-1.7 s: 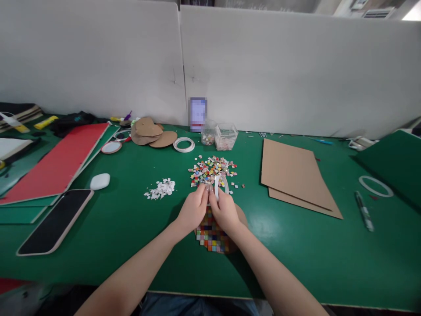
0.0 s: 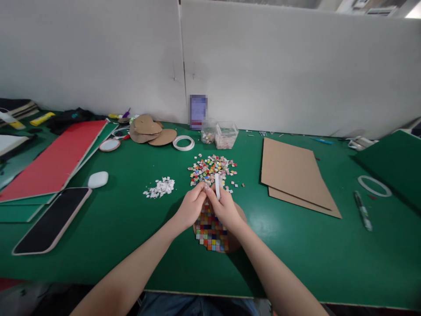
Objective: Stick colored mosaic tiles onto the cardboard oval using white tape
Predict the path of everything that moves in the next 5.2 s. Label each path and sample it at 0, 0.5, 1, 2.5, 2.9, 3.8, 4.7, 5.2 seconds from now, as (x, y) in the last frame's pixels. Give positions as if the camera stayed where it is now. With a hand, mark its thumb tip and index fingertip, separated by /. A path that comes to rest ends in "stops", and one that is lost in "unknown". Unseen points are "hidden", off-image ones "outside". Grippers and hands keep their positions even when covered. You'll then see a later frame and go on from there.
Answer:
left hand: (206, 190)/(208, 196) (206, 188)/(208, 196) (208, 186)/(208, 194) (205, 188)/(205, 195) (205, 189)/(205, 196) (205, 185)/(202, 194) (203, 180)/(201, 191) (193, 172)/(189, 183)

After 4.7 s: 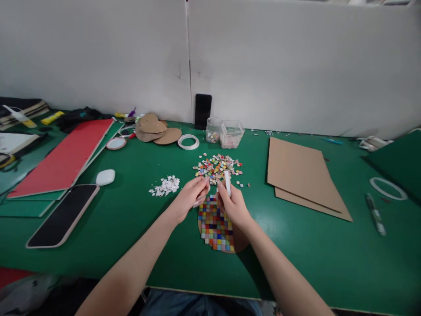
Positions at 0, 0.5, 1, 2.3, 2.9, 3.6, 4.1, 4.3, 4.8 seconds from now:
left hand: (209, 179)/(207, 190) (199, 170)/(195, 182) (170, 170)/(164, 180) (169, 172)/(170, 180) (166, 173)/(170, 165) (170, 177)/(171, 167) (170, 176)/(173, 166) (168, 178)/(173, 168) (172, 174)/(173, 169)

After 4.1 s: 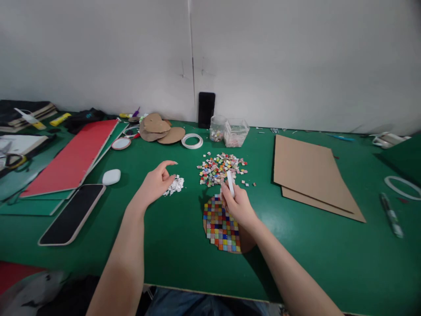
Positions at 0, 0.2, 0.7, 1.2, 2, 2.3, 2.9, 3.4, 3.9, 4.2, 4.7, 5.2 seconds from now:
white tape roll: (230, 183) (230, 184) (230, 184) (230, 184) (230, 184) (229, 184) (229, 184) (225, 186) (221, 183) (221, 183) (219, 183) (209, 189)
left hand: (175, 175)/(177, 166) (172, 178)/(177, 167) (177, 173)/(177, 168) (177, 178)/(177, 170) (176, 180)/(180, 171) (175, 170)/(181, 170) (218, 188)/(221, 181) (200, 174)/(205, 177) (209, 184)/(215, 172) (206, 180)/(210, 168) (206, 181)/(213, 173) (202, 172)/(205, 182)
right hand: (223, 185)/(224, 198) (222, 186)/(223, 197) (222, 185)/(222, 195) (222, 186)/(223, 196) (222, 186)/(222, 197) (222, 186)/(222, 197) (219, 186)/(221, 197) (223, 184)/(220, 199) (221, 184)/(218, 200) (223, 185)/(217, 200) (222, 184)/(217, 197) (219, 191)/(217, 209)

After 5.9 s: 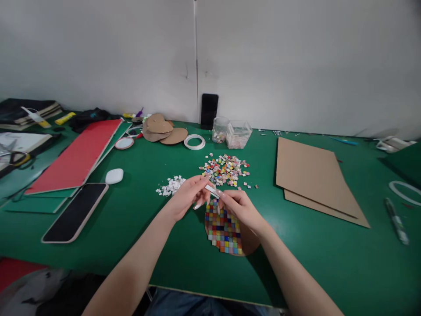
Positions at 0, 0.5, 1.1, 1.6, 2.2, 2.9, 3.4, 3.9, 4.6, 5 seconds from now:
white tape roll: (212, 192) (212, 192) (213, 193) (212, 192) (213, 189) (221, 195) (222, 204) (223, 203) (226, 189) (224, 188)
left hand: (210, 177)/(212, 189) (212, 181)/(211, 188) (212, 181)/(209, 189) (210, 178)/(205, 170) (211, 177)/(203, 170) (213, 182)/(215, 176) (225, 193)/(223, 182) (222, 194)/(213, 191) (220, 203)/(218, 207) (218, 203)/(218, 207)
right hand: (220, 193)/(221, 210) (220, 193)/(222, 211) (219, 193)/(221, 210) (217, 196)/(221, 212) (218, 194)/(225, 210) (228, 184)/(235, 205) (220, 194)/(233, 214) (220, 195)/(227, 211) (224, 189)/(228, 202) (221, 189)/(228, 203)

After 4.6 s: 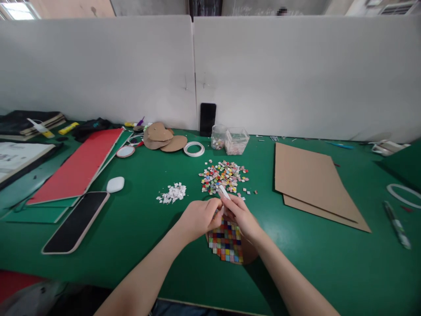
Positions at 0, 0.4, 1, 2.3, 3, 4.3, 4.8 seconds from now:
left hand: (220, 210)/(218, 214) (218, 210)/(218, 213) (220, 209)/(217, 216) (215, 210)/(213, 214) (218, 213)/(216, 217) (185, 186)/(184, 191) (180, 186)/(185, 187)
right hand: (223, 195)/(228, 208) (221, 196)/(227, 209) (222, 199)/(227, 211) (223, 198)/(232, 217) (221, 199)/(228, 213) (223, 199)/(226, 211) (219, 197)/(219, 206)

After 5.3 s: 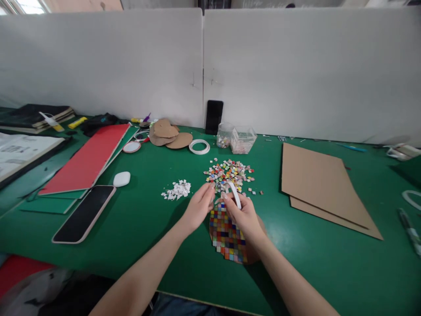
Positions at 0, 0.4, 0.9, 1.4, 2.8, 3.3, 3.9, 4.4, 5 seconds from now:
white tape roll: (232, 195) (232, 196) (231, 196) (230, 195) (231, 194) (241, 195) stops
left hand: (214, 185)/(212, 197) (220, 191)/(223, 200) (220, 192)/(226, 196) (224, 194)/(222, 203) (222, 195)/(219, 206) (212, 219)/(204, 236) (211, 223)/(208, 233) (212, 222)/(208, 229) (208, 221)/(204, 231)
right hand: (225, 196)/(223, 204) (223, 198)/(223, 206) (224, 198)/(225, 207) (227, 194)/(230, 210) (231, 191)/(231, 211) (235, 191)/(237, 205) (233, 192)/(235, 208) stops

